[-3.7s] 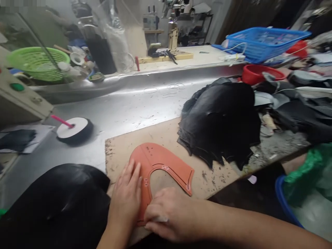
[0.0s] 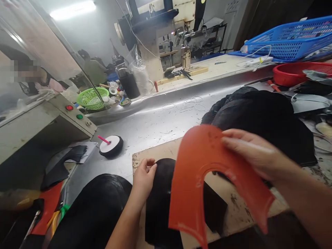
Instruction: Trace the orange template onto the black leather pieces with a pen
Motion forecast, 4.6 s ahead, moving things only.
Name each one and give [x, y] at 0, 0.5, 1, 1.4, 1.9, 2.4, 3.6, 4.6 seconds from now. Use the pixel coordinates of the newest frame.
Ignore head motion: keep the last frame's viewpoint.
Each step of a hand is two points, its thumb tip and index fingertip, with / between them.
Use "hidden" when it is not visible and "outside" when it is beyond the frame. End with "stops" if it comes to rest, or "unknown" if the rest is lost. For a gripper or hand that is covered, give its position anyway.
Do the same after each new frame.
orange U-shaped template: [207, 154] [172, 179] [173, 177] [172, 176] [173, 176] [172, 177] [175, 175] [175, 175]
white marking pen: [250, 145] [191, 179] [190, 176] [191, 175] [191, 176] [192, 175] [188, 184] [182, 220]
black leather piece: [163, 180] [158, 165] stops
left hand: [154, 163]/[153, 160] [161, 198]/[162, 180] [161, 194]/[162, 177] [163, 194]/[163, 177] stops
right hand: [213, 143]/[207, 143] [185, 174]/[178, 172] [184, 171]/[178, 170] [184, 172]/[178, 170] [184, 173]/[179, 171] [188, 172]/[178, 163] [180, 187]/[179, 192] [176, 219]/[172, 223]

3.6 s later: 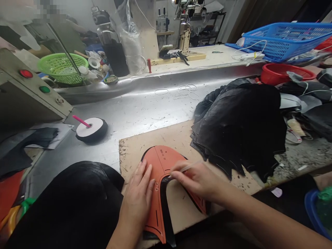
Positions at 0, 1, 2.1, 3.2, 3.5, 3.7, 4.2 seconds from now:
orange U-shaped template: [162, 163] [162, 163] [162, 163] [172, 158] [168, 164] stops
white marking pen: [182, 171] [174, 207] [222, 198] [189, 147] [182, 152] [185, 155] [186, 156]
black leather piece: [146, 153] [146, 153] [146, 153] [148, 177] [144, 178] [143, 183] [142, 181]
left hand: [152, 180]/[153, 165] [153, 181]/[153, 166] [155, 178]/[153, 162] [138, 179]/[139, 166] [131, 178]/[133, 165] [115, 177]/[121, 165] [143, 164]/[142, 157]
right hand: [173, 174]/[170, 179] [168, 207]/[163, 211] [212, 201]/[206, 205] [180, 150]/[182, 152] [173, 154]/[176, 155] [173, 154]/[176, 155] [172, 154]/[174, 153]

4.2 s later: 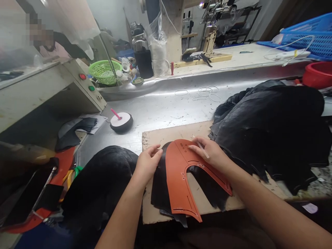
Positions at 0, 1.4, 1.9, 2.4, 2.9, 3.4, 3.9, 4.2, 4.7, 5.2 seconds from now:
white marking pen: [202, 149] hidden [204, 168] [204, 161] [213, 166] [192, 173] [213, 161] [215, 164] [217, 163] [198, 197]
black leather piece: [161, 165] [169, 144] stops
left hand: [163, 151]/[161, 146] [152, 160]/[153, 155] [174, 175]/[177, 162] [174, 169]/[177, 156] [172, 169]/[177, 155] [173, 169]/[176, 157] [173, 168]/[177, 155] [173, 168]/[177, 154] [173, 167]/[177, 155] [174, 169]/[176, 157]

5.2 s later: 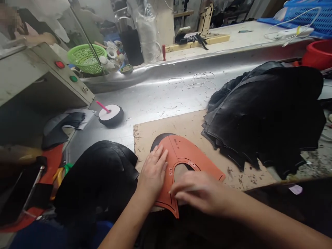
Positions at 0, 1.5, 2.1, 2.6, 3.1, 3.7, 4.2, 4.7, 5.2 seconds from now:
orange U-shaped template: [176, 151] [176, 151] [244, 110] [188, 140] [170, 146] stops
white marking pen: [188, 190] [214, 142] [312, 114] [224, 136] [188, 147] [189, 149] [174, 158] [173, 163] [188, 153]
left hand: [166, 162]/[168, 150] [166, 160]/[168, 146] [155, 156]/[153, 143] [142, 151]/[143, 139] [161, 158]/[161, 145] stops
right hand: [179, 190]/[174, 192] [209, 140]/[200, 138] [260, 106]/[254, 107] [205, 130]/[202, 128] [183, 147]/[178, 144] [184, 148]/[178, 146] [166, 159]/[164, 163] [164, 166]/[164, 168] [178, 157]/[177, 163]

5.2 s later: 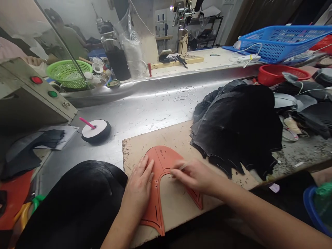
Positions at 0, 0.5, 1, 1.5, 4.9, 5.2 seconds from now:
orange U-shaped template: [162, 160] [162, 160] [162, 160] [162, 160] [187, 152] [172, 160]
white marking pen: [181, 167] [191, 166] [186, 173] [167, 221] [228, 138] [189, 156]
left hand: [152, 173]/[154, 159] [152, 173]/[154, 159] [152, 174]/[154, 161] [152, 175]/[155, 161] [148, 152]/[144, 143] [161, 181]/[162, 163]
right hand: [171, 173]/[171, 180] [182, 168]/[180, 173] [176, 178]/[173, 183] [155, 229]/[156, 234] [194, 136]/[189, 139] [182, 156]/[177, 151]

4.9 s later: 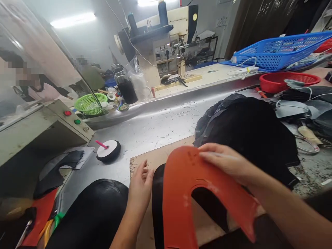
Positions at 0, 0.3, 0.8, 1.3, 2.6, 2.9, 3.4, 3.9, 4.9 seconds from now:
orange U-shaped template: [189, 171] [177, 179] stops
white marking pen: [227, 157] [193, 175] [195, 178] [195, 177] [188, 199] [207, 183] [204, 185] outside [230, 183]
left hand: [153, 171]/[150, 162] [167, 201]/[167, 182] [168, 204]/[168, 184] [171, 202]/[170, 183] [171, 202]/[170, 183] [171, 200]/[170, 181] [171, 201]/[170, 182] [172, 202]/[171, 185] [172, 198]/[171, 180]
right hand: [194, 155]/[191, 158] [186, 175]/[181, 169] [190, 175]/[183, 173] [193, 175]/[183, 170] [183, 199]/[183, 204] [200, 183]/[201, 191] [197, 183]/[196, 189] outside [219, 178]/[212, 181]

